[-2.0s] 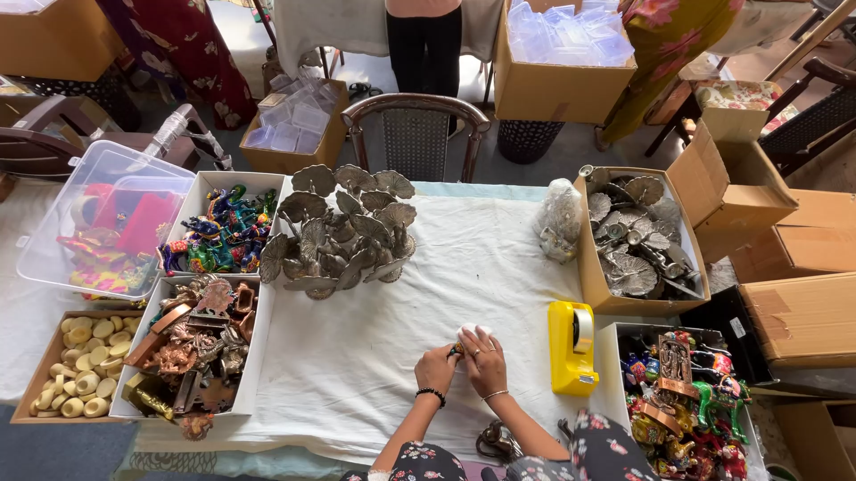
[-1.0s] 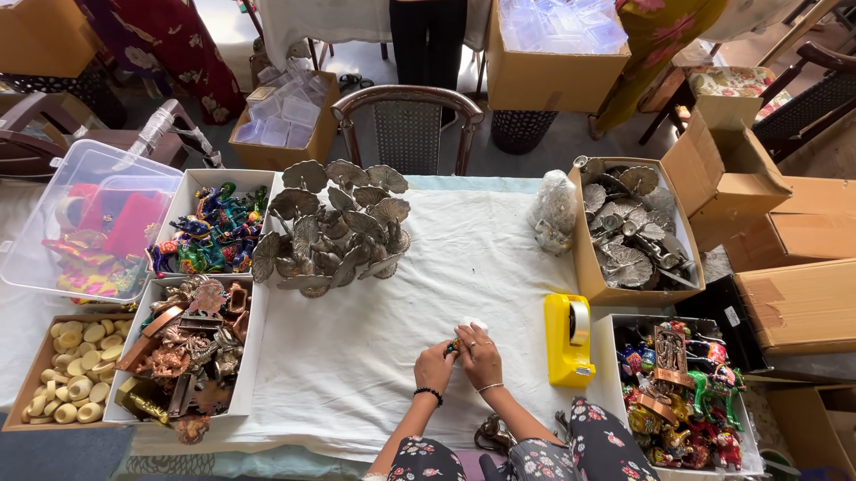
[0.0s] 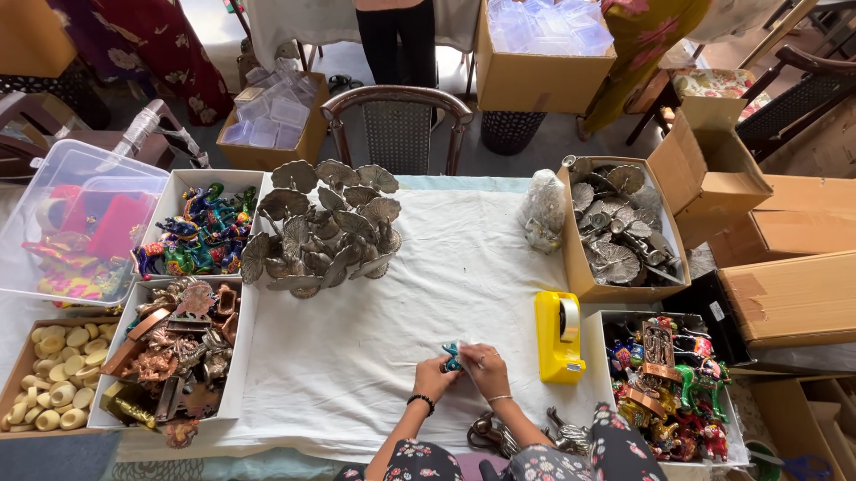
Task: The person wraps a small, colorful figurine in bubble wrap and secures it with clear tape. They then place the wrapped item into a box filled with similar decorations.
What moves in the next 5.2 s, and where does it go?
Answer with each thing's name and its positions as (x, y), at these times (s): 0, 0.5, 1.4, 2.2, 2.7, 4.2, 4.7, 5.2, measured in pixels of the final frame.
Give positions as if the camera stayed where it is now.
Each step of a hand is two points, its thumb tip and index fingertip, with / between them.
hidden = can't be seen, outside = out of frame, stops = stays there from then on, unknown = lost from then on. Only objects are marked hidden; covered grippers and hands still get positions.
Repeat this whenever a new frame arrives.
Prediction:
small teal and red elephant figurine: (452, 358) (449, 364) (447, 369) (442, 372) hidden (451, 345) (453, 335) (443, 348)
small white wiping cloth: (463, 349) (459, 347) (458, 345) hidden hidden (469, 323) (480, 313) (445, 312)
left hand: (459, 371)/(456, 362) (457, 372)/(453, 368) (458, 371)/(449, 371) (433, 346)/(452, 357) (425, 355)/(441, 354) (444, 351)/(450, 353) (443, 353)/(451, 355) (412, 342)/(446, 351)
right hand: (462, 359)/(459, 352) (463, 370)/(456, 351) (456, 362)/(459, 358) (441, 349)/(438, 327) (433, 377)/(420, 347) (452, 349)/(457, 319) (481, 321)/(479, 304) (442, 325)/(436, 314)

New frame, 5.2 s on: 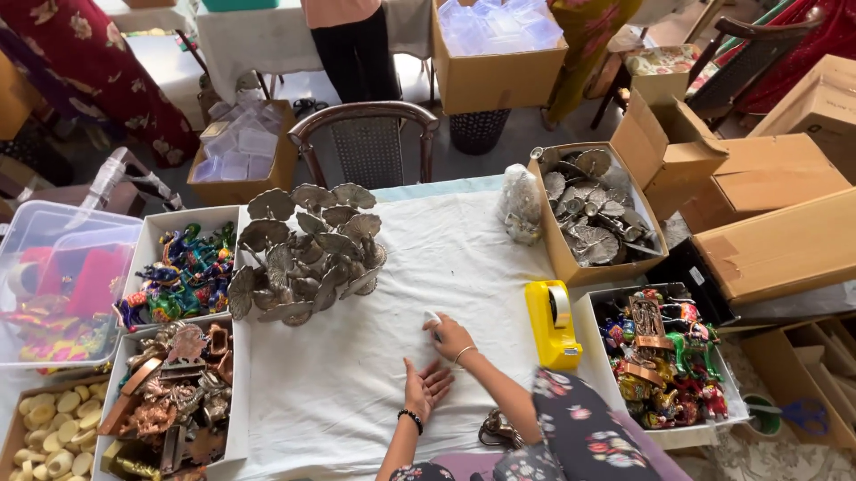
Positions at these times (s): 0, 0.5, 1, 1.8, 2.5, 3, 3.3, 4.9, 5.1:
small teal and red elephant figurine: (436, 358) (428, 373) (432, 367) (429, 369) (427, 370) hidden hidden (416, 379) (416, 372)
small white wiping cloth: (433, 322) (430, 339) (425, 354) (431, 353) (436, 352) hidden hidden (437, 371) (437, 365)
left hand: (404, 356)/(439, 360) (409, 358)/(432, 363) (415, 359)/(434, 368) (404, 360)/(431, 367) (412, 353)/(416, 351) (399, 356)/(428, 347) (396, 355)/(432, 348) (406, 348)/(416, 347) (410, 344)/(420, 344)
right hand: (432, 336)/(425, 325) (434, 348)/(426, 341) (428, 378)/(423, 350) (428, 395)/(417, 364) (437, 347)/(441, 347) (411, 363)/(409, 353) (415, 379)/(415, 355) outside/(631, 444) (493, 369)/(484, 340)

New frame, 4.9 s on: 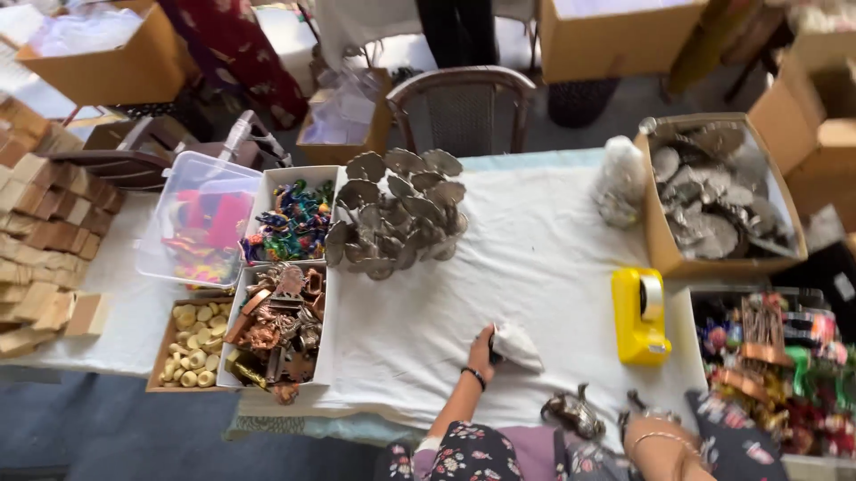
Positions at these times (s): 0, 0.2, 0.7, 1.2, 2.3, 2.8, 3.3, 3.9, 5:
small teal and red elephant figurine: (494, 350) (495, 343) (494, 316) hidden hidden hidden (501, 335) (492, 335) (486, 320)
small white wiping cloth: (516, 346) (516, 340) (500, 305) hidden hidden (483, 309) (499, 300) (495, 322) (493, 326)
left hand: (487, 319)/(497, 320) (491, 316)/(501, 317) (486, 299)/(501, 290) (473, 285)/(502, 287) (474, 293)/(511, 299) (470, 304)/(501, 294) (476, 299)/(508, 299) (476, 303)/(504, 302) (482, 305)/(505, 293)
right hand: outside/(747, 460) (583, 352)/(576, 322) (500, 315)/(503, 294) (493, 315)/(485, 295) (495, 316)/(484, 304) (489, 309)/(488, 283) (515, 293)/(517, 292) (492, 343)/(499, 313) (502, 328)/(502, 304)

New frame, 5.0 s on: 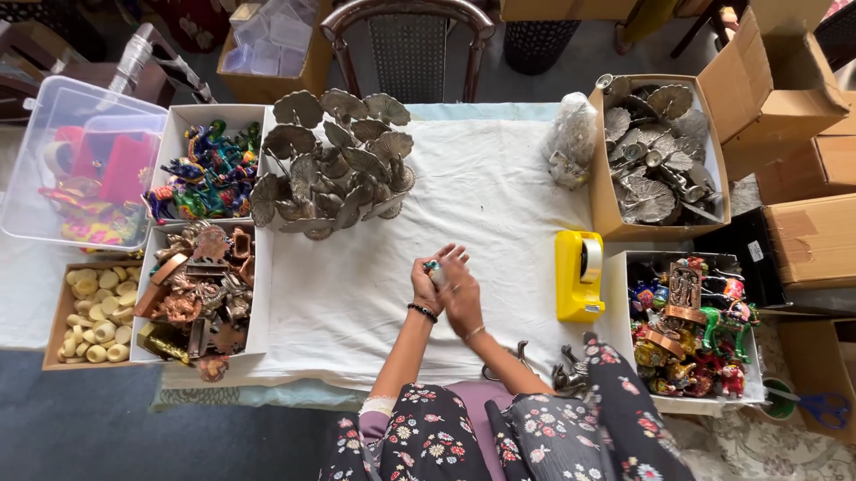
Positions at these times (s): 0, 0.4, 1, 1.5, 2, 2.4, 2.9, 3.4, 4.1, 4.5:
small teal and red elephant figurine: (432, 269) (433, 266) hidden hidden (435, 277) (444, 275) (445, 279) (430, 256) (445, 258) (455, 258)
small white wiping cloth: (439, 275) (442, 281) (447, 289) (433, 267) (435, 261) (452, 259) (458, 262) (451, 224) (446, 235) (464, 229)
left hand: (427, 253)/(452, 240) (434, 254)/(459, 242) (438, 263)/(459, 261) (433, 258)/(447, 261) (421, 247)/(446, 246) (446, 243)/(433, 249) (444, 255)/(449, 254) (408, 233)/(424, 241) (426, 233)/(451, 228) (444, 238)/(449, 232)
right hand: (449, 277)/(449, 253) (440, 280)/(455, 247) (447, 266)/(447, 261) (440, 294)/(440, 288) (444, 280)/(443, 262) (460, 259)/(458, 258) (477, 248)/(469, 250) (454, 247)/(453, 240) (449, 240)/(456, 229) (491, 233)/(482, 227)

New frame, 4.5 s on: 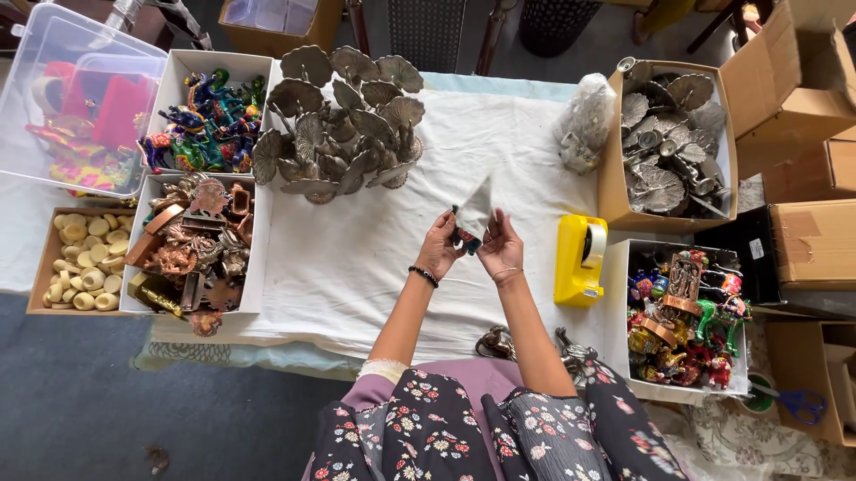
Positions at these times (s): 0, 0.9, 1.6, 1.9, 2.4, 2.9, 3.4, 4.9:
small teal and red elephant figurine: (464, 238) (469, 246) (472, 254) (448, 240) (472, 240) (478, 243) (467, 244) (455, 244)
small white wiping cloth: (476, 208) (478, 226) (489, 250) (473, 255) (492, 244) (472, 246) (484, 242) (475, 226)
left hand: (455, 216)/(459, 210) (468, 239)/(467, 227) (464, 235)/(467, 239) (439, 225)/(440, 228) (457, 234)/(463, 231) (466, 213)/(465, 224) (454, 211)/(462, 221) (431, 212)/(452, 224)
right hand: (503, 215)/(495, 208) (482, 218)/(484, 213) (474, 237)/(478, 237) (472, 232)/(468, 234) (505, 220)/(491, 220) (470, 239)/(482, 228) (495, 226)/(492, 215) (475, 236)/(473, 214)

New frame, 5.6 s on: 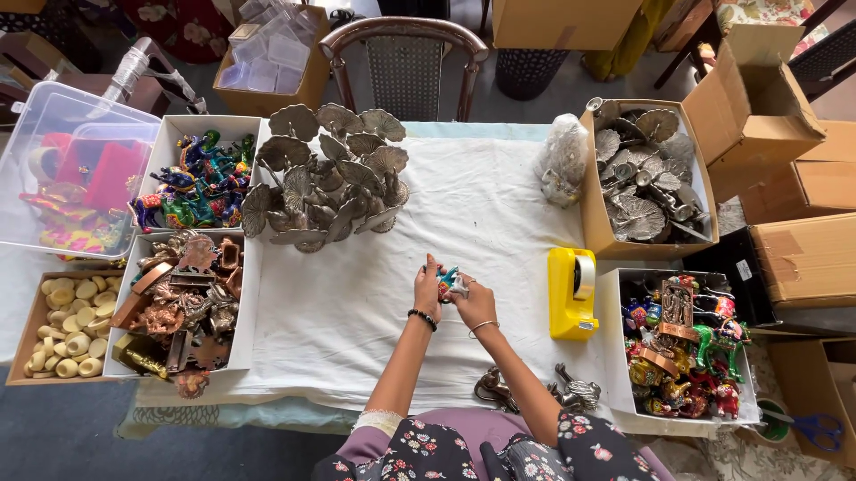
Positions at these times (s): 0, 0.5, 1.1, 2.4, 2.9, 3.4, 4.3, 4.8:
small teal and red elephant figurine: (447, 283) (426, 280) hidden (456, 270) (458, 272) (449, 269) (444, 281) (441, 276)
left hand: (428, 254)/(440, 266) (412, 258)/(426, 266) (424, 278)/(461, 287) (446, 245)/(457, 259) (445, 247)/(460, 254) (438, 258)/(447, 257) (430, 268)/(462, 270) (430, 266)/(459, 272)
right hand: (448, 293)/(459, 272) (463, 274)/(461, 268) (444, 308)/(444, 294) (474, 269)/(469, 265) (480, 270)/(462, 271) (458, 266)/(463, 252) (448, 272)/(444, 261) (449, 275)/(450, 254)

